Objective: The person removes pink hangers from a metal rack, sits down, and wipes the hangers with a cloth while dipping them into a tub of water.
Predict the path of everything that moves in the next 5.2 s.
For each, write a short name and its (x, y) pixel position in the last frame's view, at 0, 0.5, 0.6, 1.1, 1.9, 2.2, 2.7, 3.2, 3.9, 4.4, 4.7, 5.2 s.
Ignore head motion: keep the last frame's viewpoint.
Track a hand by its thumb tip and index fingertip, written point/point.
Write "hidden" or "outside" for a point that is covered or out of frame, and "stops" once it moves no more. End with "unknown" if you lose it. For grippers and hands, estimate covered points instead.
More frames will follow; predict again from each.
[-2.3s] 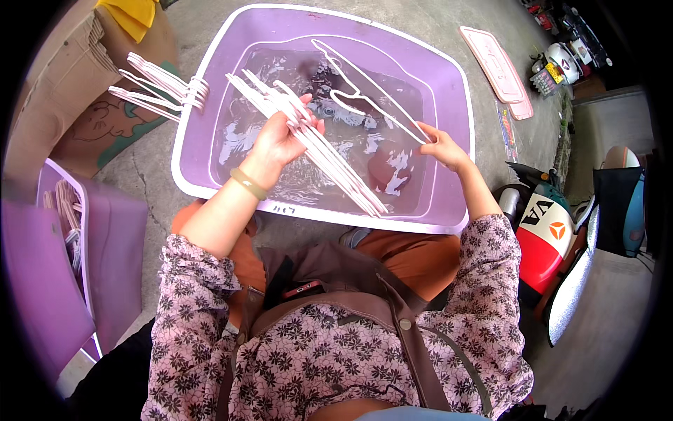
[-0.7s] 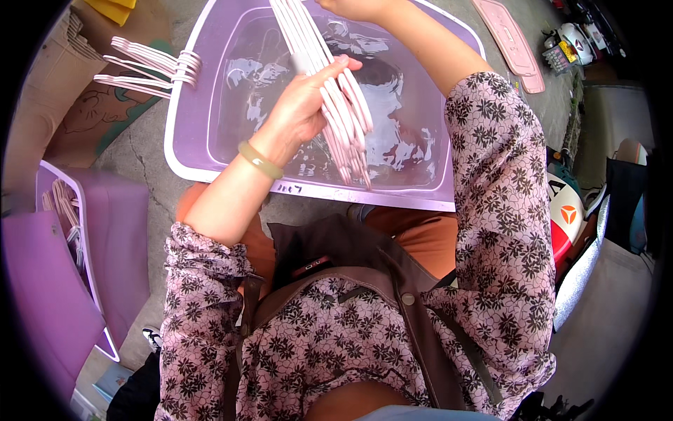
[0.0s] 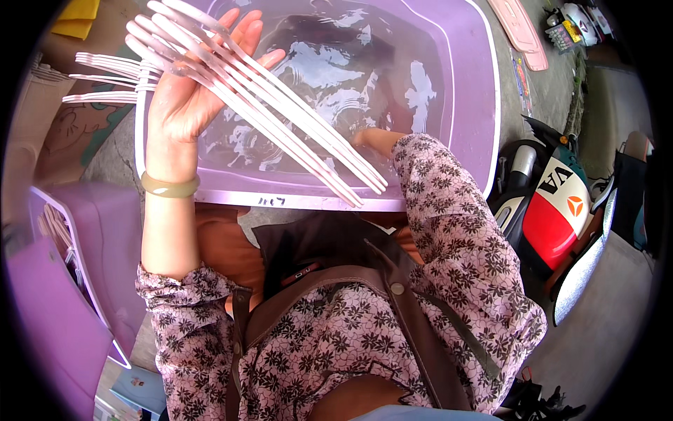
bunch of pink hangers: (258, 100) (281, 113) (284, 113) (296, 99) (275, 80) (291, 77) (302, 102) (271, 114) (277, 121) (292, 125) (297, 138) (242, 136)
tangled bunch of pink hangers: hidden (359, 110) (366, 106) (390, 74) (389, 19) (380, 62) (366, 63) (360, 64) (354, 84) stops
pink hanger: hidden hidden hidden hidden hidden hidden (372, 34) (404, 49) (436, 3) (367, 88) (316, 105) hidden
left hand: (193, 29)/(243, 10) (240, 38)/(270, 26) (248, 40)/(278, 31) (268, 37)/(279, 31) (245, 38)/(255, 33) (261, 44)/(287, 11) (282, 34)/(292, 38) (252, 32)/(260, 38) (263, 41)/(293, 33) (300, 50)/(342, 53) (271, 50)/(311, 51) (210, 78)/(238, 57)
right hand: (354, 143)/(360, 148) (383, 116)/(391, 113) (398, 113)/(405, 108) (443, 95)/(459, 100) (487, 94)/(496, 102) (437, 99)/(448, 101) (423, 83)/(421, 91) (432, 78)/(442, 79) (516, 37)/(505, 37) (377, 4)/(395, 20) outside (382, 56)/(385, 50)

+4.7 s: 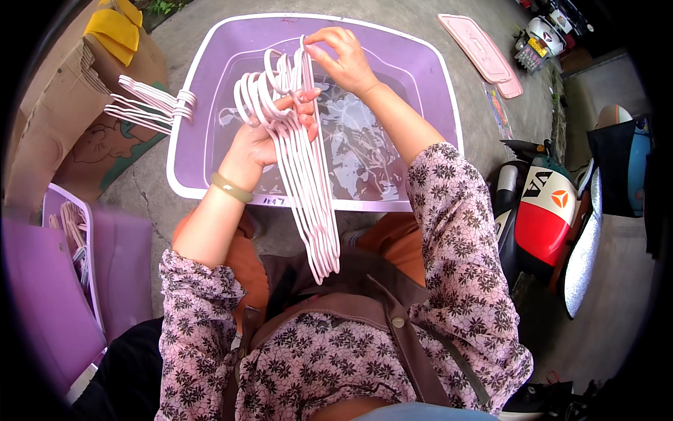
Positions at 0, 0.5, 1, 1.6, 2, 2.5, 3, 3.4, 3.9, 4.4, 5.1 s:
bunch of pink hangers: (300, 158) (258, 154) (254, 141) (249, 151) (249, 149) (285, 160) (302, 162) (287, 164) (295, 163) (301, 162) (291, 155)
dark brown cloth: hidden (357, 101) (357, 101) (345, 101) (333, 114) (362, 84) (314, 112) (303, 112) (306, 113) stops
translucent pink water scoop: (394, 177) (394, 177) (394, 177) (394, 177) (394, 177) (394, 177) (394, 177) (394, 177) (387, 168) (387, 80) (419, 86)
left hand: (281, 92)/(308, 93) (236, 111)/(256, 97) (224, 116)/(243, 99) (219, 125)/(235, 106) (223, 114)/(243, 102) (266, 98)/(288, 93) (272, 99)/(284, 95) (259, 107)/(277, 101) (265, 104)/(285, 101) (276, 102)/(292, 97) (266, 96)/(284, 95)
right hand: (313, 49)/(316, 47) (367, 109)/(369, 103) (347, 95)/(349, 91) (322, 105)/(329, 98) (346, 123)/(344, 116) (354, 44)/(350, 50) (360, 93)/(360, 96) (378, 159)/(374, 152) (395, 175)/(395, 169) (417, 114)/(413, 94) (424, 108)/(421, 85)

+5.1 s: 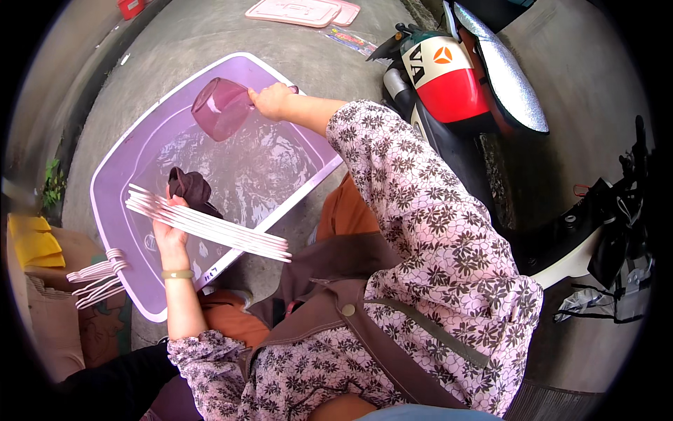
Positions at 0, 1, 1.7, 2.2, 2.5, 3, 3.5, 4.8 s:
bunch of pink hangers: (205, 224) (191, 255) (206, 229) (215, 208) (201, 205) (201, 194) (217, 196) (184, 209)
dark brown cloth: (191, 189) (186, 209) (196, 185) (193, 152) (183, 170) (208, 186) (265, 157) (216, 195)
translucent pink water scoop: (222, 108) (370, 140) hidden hidden hidden hidden hidden hidden
left hand: (157, 201)/(166, 191) (150, 224)/(158, 213) (165, 199)/(175, 183) (171, 182)/(176, 171) (169, 182)/(173, 170) (183, 181)/(186, 167) (186, 187)/(189, 172) (176, 192)/(182, 178)
right hand: (264, 106)/(249, 90) (370, 162)/(372, 168) (215, 158)/(208, 148) (186, 143)/(187, 132) (178, 167)/(177, 154) (221, 201)/(209, 190) (263, 149)/(263, 139) (211, 190)/(206, 179)

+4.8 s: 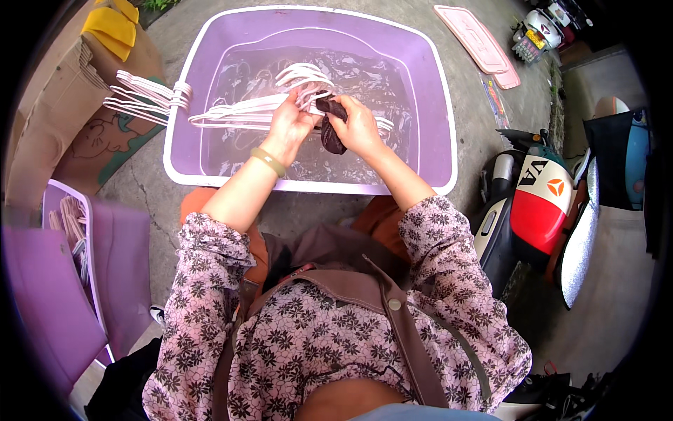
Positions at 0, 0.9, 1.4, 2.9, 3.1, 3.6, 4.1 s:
bunch of pink hangers: (286, 109) (283, 102) (291, 100) (283, 88) (290, 67) (302, 78) (310, 71)
dark brown cloth: (332, 124) (374, 138) (411, 91) (353, 131) (347, 129) (368, 132) (389, 130)
left hand: (292, 89)/(308, 84) (275, 81)/(286, 80) (266, 76)/(277, 69) (285, 60)/(300, 64) (304, 60)/(309, 56) (300, 48)/(308, 57) (320, 38)/(325, 47)
right hand: (332, 115)/(335, 104) (380, 123)/(375, 124) (430, 68)/(422, 68) (354, 132)/(362, 107) (348, 125)/(361, 105) (373, 134)/(386, 104) (397, 131)/(393, 111)

